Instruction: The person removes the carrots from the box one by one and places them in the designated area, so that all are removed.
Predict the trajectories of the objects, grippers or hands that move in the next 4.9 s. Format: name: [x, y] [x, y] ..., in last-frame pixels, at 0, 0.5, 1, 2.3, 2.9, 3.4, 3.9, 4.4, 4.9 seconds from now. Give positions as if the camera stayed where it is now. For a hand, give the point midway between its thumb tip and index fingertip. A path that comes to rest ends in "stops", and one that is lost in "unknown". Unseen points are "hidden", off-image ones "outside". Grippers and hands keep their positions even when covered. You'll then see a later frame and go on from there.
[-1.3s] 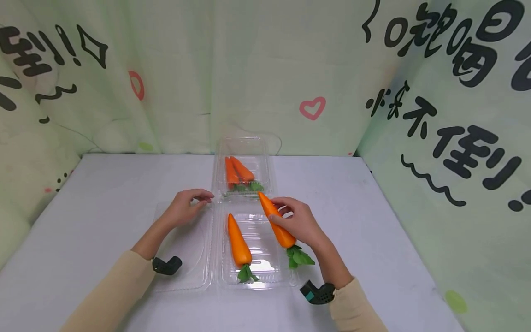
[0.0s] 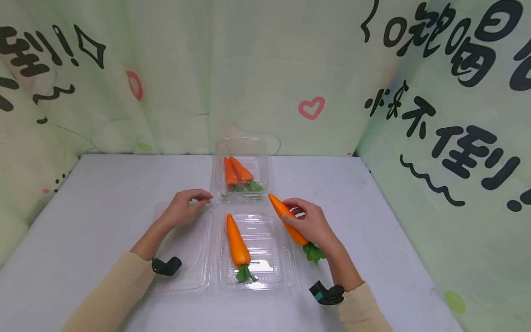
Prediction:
orange toy carrot with green leaves: [294, 230] [300, 231] [303, 231] [308, 233] stops
right hand: [289, 209] [295, 211] [298, 212] [304, 216] [303, 219] [302, 219] [302, 221] [303, 218] [302, 216]

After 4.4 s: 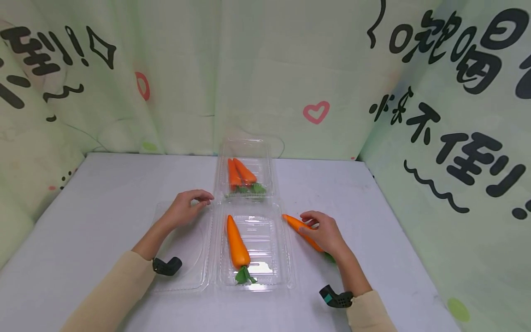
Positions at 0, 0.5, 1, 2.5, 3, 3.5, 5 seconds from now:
right hand: [306, 221] [305, 219] [304, 218] [293, 216] [287, 217] [283, 219] [272, 220]

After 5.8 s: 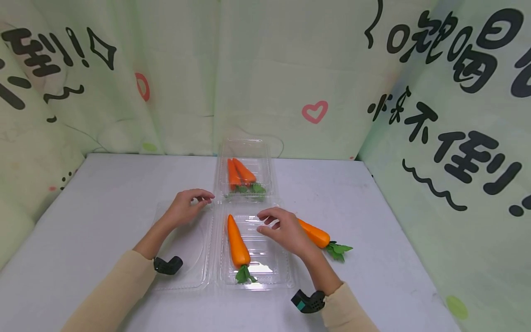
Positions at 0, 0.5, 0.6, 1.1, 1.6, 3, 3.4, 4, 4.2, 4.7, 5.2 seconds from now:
right hand: [265, 221] [260, 223] [259, 223] [255, 226] [252, 229] [242, 242] [242, 242] [242, 238] [243, 238] [245, 240] [246, 242]

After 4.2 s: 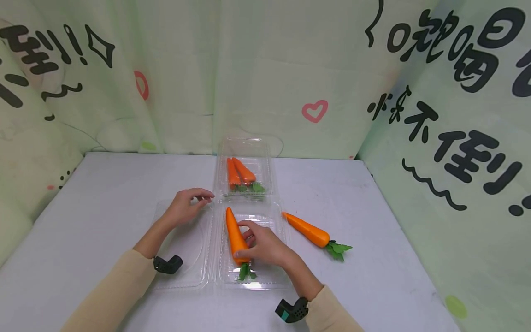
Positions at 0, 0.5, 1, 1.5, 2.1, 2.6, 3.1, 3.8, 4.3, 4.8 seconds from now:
orange toy carrot with green leaves: [237, 243] [240, 243] [239, 239] [241, 237] [245, 234] [247, 230] [251, 228] [258, 220] [268, 218] [276, 216]
right hand: [242, 238] [244, 239] [245, 241] [247, 238] [250, 235] [253, 231] [255, 227] [263, 220] [275, 217] [282, 216]

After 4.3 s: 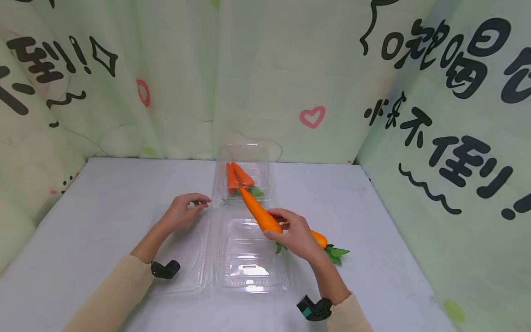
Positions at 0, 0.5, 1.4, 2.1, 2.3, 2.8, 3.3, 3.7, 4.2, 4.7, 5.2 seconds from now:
orange toy carrot with green leaves: [265, 221] [273, 220] [282, 219] [288, 219] [288, 219] [290, 220] [292, 221] [295, 222] [297, 223] [300, 224] [302, 223]
right hand: [272, 221] [279, 220] [287, 217] [292, 218] [292, 218] [294, 219] [296, 219] [299, 220] [300, 221] [302, 220] [305, 221]

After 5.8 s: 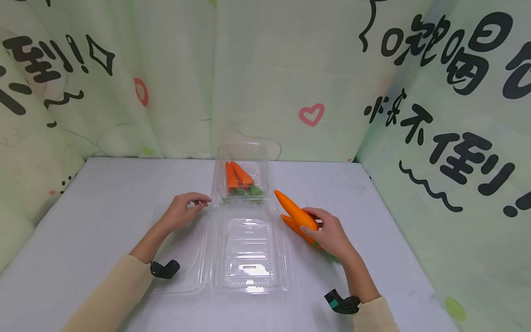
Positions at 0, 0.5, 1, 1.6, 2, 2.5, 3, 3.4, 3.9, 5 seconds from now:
right hand: [307, 217] [309, 216] [312, 215] [314, 215] [317, 216] stops

